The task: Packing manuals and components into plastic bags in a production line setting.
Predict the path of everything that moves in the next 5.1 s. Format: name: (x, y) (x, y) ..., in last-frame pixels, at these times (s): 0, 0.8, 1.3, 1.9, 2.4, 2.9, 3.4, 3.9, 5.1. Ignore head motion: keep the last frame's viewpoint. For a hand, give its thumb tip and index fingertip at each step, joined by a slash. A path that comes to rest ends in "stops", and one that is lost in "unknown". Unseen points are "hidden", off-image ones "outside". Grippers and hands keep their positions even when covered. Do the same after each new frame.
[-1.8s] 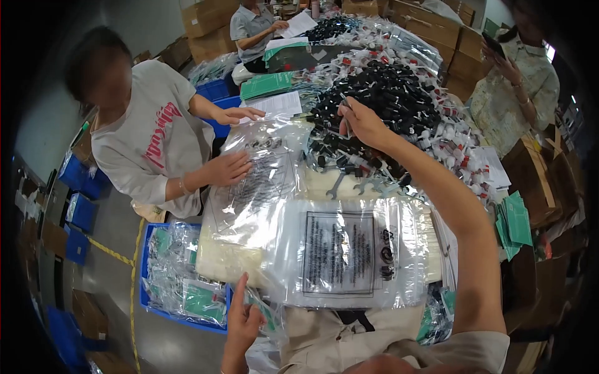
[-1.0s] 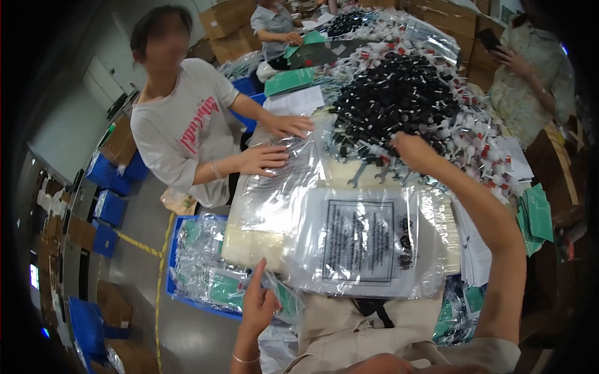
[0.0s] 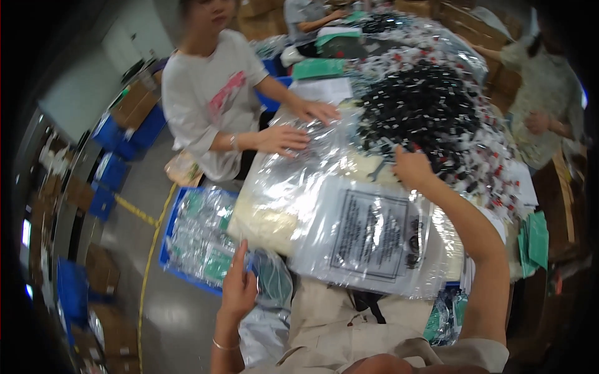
clear plastic bag with green manual: (271, 280) (267, 289) (276, 271) (265, 288) (257, 296) (274, 284) (273, 283) (281, 302) (288, 289)
small metal wrench: (393, 152) (319, 253) hidden hidden hidden hidden hidden hidden hidden
left hand: (247, 276)/(243, 244) (247, 286)/(240, 250) (283, 298)/(288, 263) (295, 304)/(304, 270) (307, 306)/(321, 276) (295, 302)/(304, 272) (263, 295)/(263, 264) (266, 299)/(263, 275) (276, 290)/(281, 257)
right hand: (398, 171)/(401, 154) (318, 255)/(309, 259) (281, 282)/(281, 282) (280, 289)/(277, 285) (285, 291)/(273, 286) (278, 298)/(268, 292) (286, 308)/(275, 299) (203, 326)/(161, 289) (425, 343)/(448, 212)

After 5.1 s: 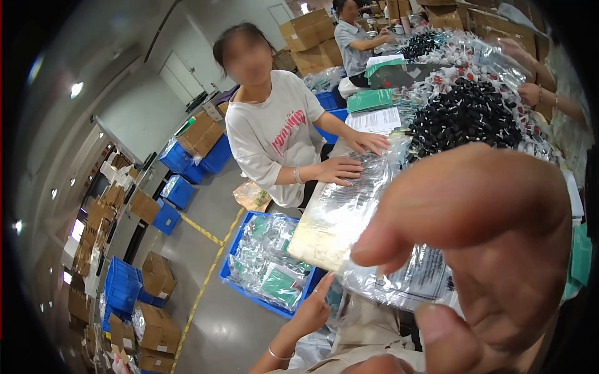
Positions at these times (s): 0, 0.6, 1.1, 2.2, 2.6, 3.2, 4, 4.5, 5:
left hand: (323, 305)/(331, 275) (323, 304)/(330, 279) (327, 301)/(334, 279) (336, 301)/(342, 269) (335, 302)/(342, 269) (328, 300)/(337, 270) stops
right hand: (378, 307)/(376, 203) (420, 285)/(424, 200) (465, 271)/(470, 198) (424, 271)/(417, 257) (422, 270)/(415, 256) (424, 276)/(419, 261) (501, 204)/(501, 185) (509, 223)/(504, 209) (506, 214)/(502, 205)

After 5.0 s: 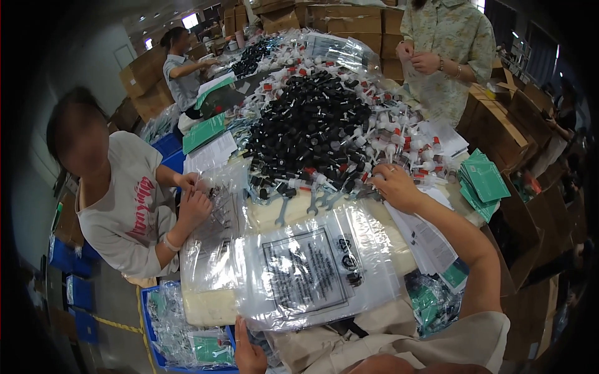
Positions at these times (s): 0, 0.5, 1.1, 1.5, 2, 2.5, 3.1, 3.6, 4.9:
clear plastic bag with green manual: (264, 346) (261, 345) (263, 344) (261, 348) (230, 362) (237, 370) (250, 353) (245, 347) (234, 280)
bunch of small glue bottles and parts: hidden hidden (376, 165) (371, 171) (376, 135) (317, 303) (277, 350) hidden (224, 289)
left hand: (251, 347)/(244, 322) (250, 345)/(243, 320) (250, 346)/(244, 320) (247, 347)/(239, 321) outside/(194, 354) outside/(205, 364) (263, 372)/(231, 351) outside/(231, 354) (273, 284)/(268, 231)
right hand: (380, 189)/(372, 183) (438, 134)/(430, 130) (382, 177)/(378, 171) (374, 183)/(369, 170) (365, 139)/(365, 139) (303, 302)/(294, 294) (257, 356)/(257, 350) (260, 359)/(254, 356) (335, 128)/(332, 118)

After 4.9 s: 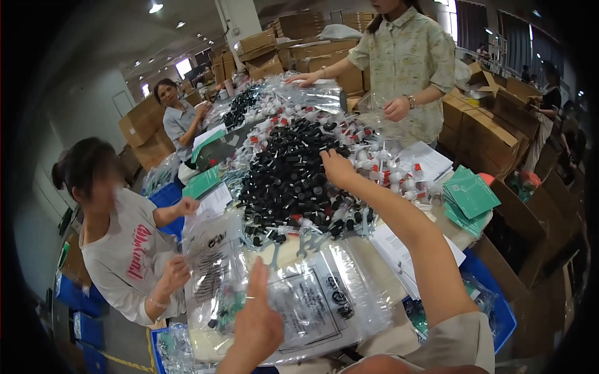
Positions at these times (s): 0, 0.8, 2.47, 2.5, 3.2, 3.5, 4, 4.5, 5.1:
clear plastic bag with green manual: (234, 304) (276, 294) (279, 303) (280, 302) (281, 294) (264, 295) (481, 302) (480, 319) (437, 317)
small metal wrench: hidden (233, 284) (231, 299) (231, 299) hidden hidden hidden hidden hidden
bunch of small glue bottles and parts: (225, 311) (249, 296) (253, 313) (253, 312) (253, 302) hidden hidden hidden hidden
bunch of black threaded feet: (327, 152) (352, 148) (281, 296) (267, 304) (257, 313) hidden hidden hidden hidden
left hand: (269, 310)/(263, 264) (335, 308)/(323, 268) (342, 311)/(329, 273) (340, 313)/(326, 274) (244, 309)/(237, 255) (216, 306)/(229, 225) (458, 306)/(461, 233) (406, 335)/(427, 317) (419, 368)/(436, 353)
right hand: (334, 165)/(331, 156) (351, 146)/(349, 139) (300, 290)/(287, 276) (304, 292)/(289, 278) (326, 293)/(317, 292) (267, 286)/(262, 292) (519, 290)/(517, 280) (504, 286)/(503, 285) (437, 355)/(437, 348)

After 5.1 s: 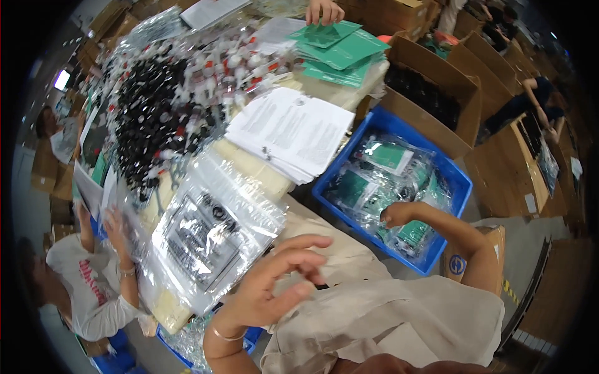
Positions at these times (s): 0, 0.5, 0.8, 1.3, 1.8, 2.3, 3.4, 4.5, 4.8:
clear plastic bag with green manual: (367, 190) (355, 192) stops
left hand: (308, 284)/(324, 259) (185, 352)/(229, 339) (172, 352)/(201, 345) (165, 355)/(190, 348) (169, 353)/(187, 343) (174, 344)/(196, 341) (256, 203)/(230, 202) (243, 201)/(238, 196) (235, 205)/(228, 195)
right hand: (387, 230)/(384, 222) (369, 221)/(362, 211) (365, 221)/(359, 210) (364, 222)/(358, 212) (365, 225)/(358, 214) (365, 228)/(359, 217) (357, 228)/(349, 215) (243, 187)/(241, 178) (240, 204)/(245, 209)

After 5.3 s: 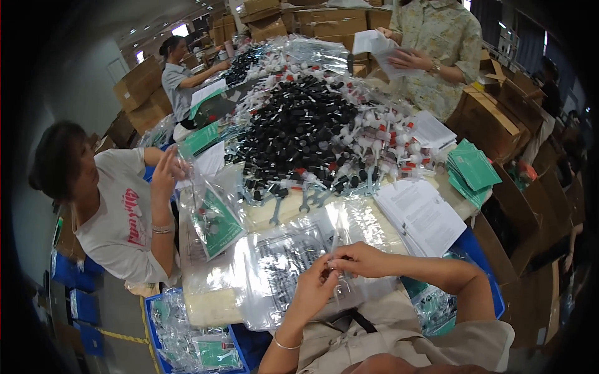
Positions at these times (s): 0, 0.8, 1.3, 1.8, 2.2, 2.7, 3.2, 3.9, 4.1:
clear plastic bag with warning print: (301, 271) (326, 277) (318, 260) (327, 259) (325, 262) (327, 261) (327, 260) (324, 263) (325, 265)
green manual: hidden (479, 164) (479, 164) (479, 164) (476, 164) (425, 202) (433, 209) (431, 214) (418, 204)
white instruction sheet: (422, 214) (422, 214) (422, 214) (422, 214) (422, 214) (422, 214) (422, 214) (427, 221) (438, 222)
left hand: (336, 272)/(329, 255) (299, 259)/(301, 262) (267, 260)/(269, 231) (289, 258)/(303, 236) (291, 255)/(303, 235) (292, 256)/(303, 234) (291, 256)/(302, 235) (285, 258)/(295, 237) (294, 256)/(297, 228)
right hand: (333, 266)/(334, 269) (325, 258)/(336, 271) (346, 268)/(355, 279) (455, 178)/(469, 165) (464, 170)/(470, 169) (439, 228)/(429, 220) (439, 228)/(454, 203) (451, 228)/(454, 209) (449, 220)/(449, 202)

